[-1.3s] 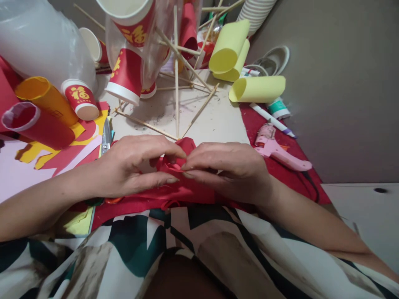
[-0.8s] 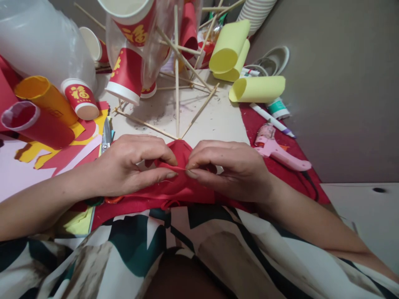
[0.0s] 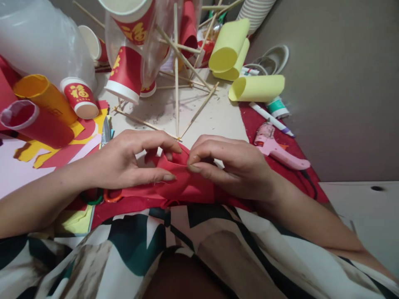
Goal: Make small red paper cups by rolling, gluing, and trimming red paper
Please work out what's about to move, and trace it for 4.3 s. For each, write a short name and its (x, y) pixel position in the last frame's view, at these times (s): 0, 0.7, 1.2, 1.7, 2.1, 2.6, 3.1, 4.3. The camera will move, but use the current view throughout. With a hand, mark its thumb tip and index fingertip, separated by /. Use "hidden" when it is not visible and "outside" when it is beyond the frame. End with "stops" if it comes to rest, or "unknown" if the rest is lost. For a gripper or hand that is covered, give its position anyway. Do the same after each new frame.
red paper tube: (176, 168) (177, 161) (179, 155) (174, 160) (174, 171) (177, 162) (179, 134) (175, 171)
left hand: (173, 180)/(183, 160) (178, 175)/(176, 178) (177, 176)/(179, 174) (172, 147)/(170, 136) (165, 154)/(165, 161) (169, 136)/(169, 132) unknown
right hand: (187, 165)/(192, 172) (180, 172)/(183, 178) (183, 173)/(183, 178) (183, 180)/(180, 183) (191, 163)/(184, 162) (192, 150)/(193, 162) (202, 135)/(197, 135) (195, 137)/(189, 133)

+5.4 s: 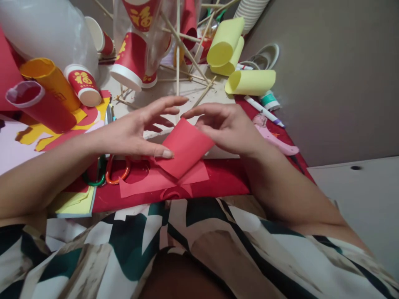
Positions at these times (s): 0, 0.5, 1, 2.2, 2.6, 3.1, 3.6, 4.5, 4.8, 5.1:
red paper tube: (184, 149) (187, 132) (179, 138) (172, 155) (168, 162) (163, 154) (182, 119) (168, 154) (172, 157) (171, 157)
left hand: (173, 157)/(192, 108) (157, 129)/(158, 99) (155, 130)/(157, 139) (169, 172)/(174, 122) (170, 188)/(176, 138) (171, 179)/(172, 136) (151, 147)/(149, 115) (168, 185)/(163, 129) (170, 184)/(170, 138) (160, 184)/(162, 142)
right hand: (192, 132)/(182, 125) (185, 130)/(181, 124) (183, 123)/(184, 125) (182, 145)/(171, 143) (171, 151)/(168, 152) (179, 168)/(172, 161) (186, 123)/(190, 124) (185, 136)/(171, 122) (169, 188)/(153, 133) (172, 162)/(157, 134)

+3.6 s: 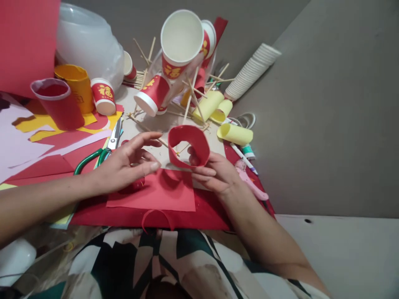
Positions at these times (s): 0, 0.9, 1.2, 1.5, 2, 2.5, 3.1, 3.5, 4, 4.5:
red paper tube: (188, 147) (168, 175) (174, 178) (175, 178) (167, 180) (171, 178) (175, 175) (175, 172) (179, 168) (188, 158)
red paper sheet with round cutout: (156, 191) (156, 191) (156, 191) (156, 191) (156, 191) (156, 191) (156, 191) (156, 191) (163, 193) (164, 178)
left hand: (160, 164)/(162, 136) (162, 205)/(168, 150) (163, 204)/(171, 160) (152, 203)/(162, 161) (149, 201)/(161, 162) (165, 204)/(186, 152) (170, 192)/(176, 170) (169, 189)/(174, 164) (149, 170)/(149, 172) (152, 156)/(151, 160)
right hand: (191, 151)/(193, 153) (193, 163)/(180, 147) (168, 208)/(168, 153) (173, 183)/(169, 155) (167, 190)/(160, 160) unknown

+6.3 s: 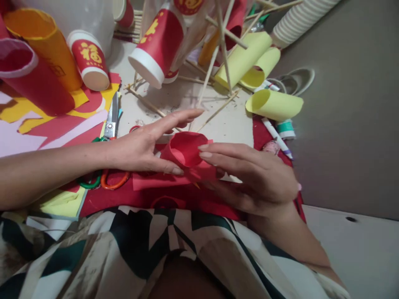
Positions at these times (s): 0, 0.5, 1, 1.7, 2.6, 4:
red paper tube: (186, 153) (187, 147) (195, 148) (191, 151) (183, 162) (188, 154)
left hand: (180, 173)/(208, 116) (181, 175)/(205, 121) (184, 173)/(206, 122) (196, 132)/(187, 139) (189, 136)/(189, 142) (161, 144)/(168, 147)
right hand: (204, 174)/(196, 162) (207, 150)/(200, 130) (217, 135)/(205, 140) (204, 134)/(204, 144) (197, 141)/(191, 146) (186, 176)/(176, 146)

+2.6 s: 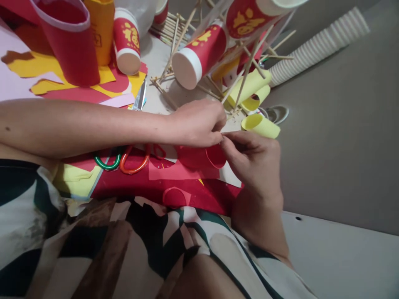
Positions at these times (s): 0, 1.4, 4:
red paper tube: (203, 156) (208, 149) (208, 149)
left hand: (213, 134)/(210, 139) (179, 138)/(182, 142) unknown
right hand: (220, 140)/(212, 143) (214, 166)/(217, 137) (358, 122)/(351, 101)

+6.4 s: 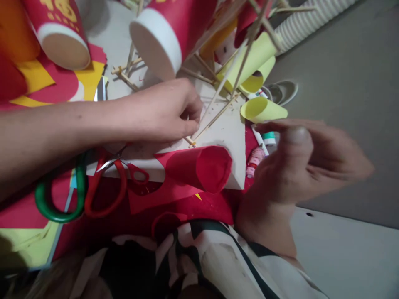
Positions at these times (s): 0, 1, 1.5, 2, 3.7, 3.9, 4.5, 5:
red paper tube: (199, 169) (211, 166) (239, 120) (216, 141) (223, 152) (227, 153) (213, 149) (198, 135)
pink hot glue gun: (254, 163) (244, 154) (357, 179) hidden hidden hidden (267, 125) (268, 141)
left hand: (193, 127)/(189, 137) (227, 198)/(196, 195) unknown
right hand: (265, 147)/(261, 114) (257, 172)/(254, 166) (367, 212)/(381, 199) unknown

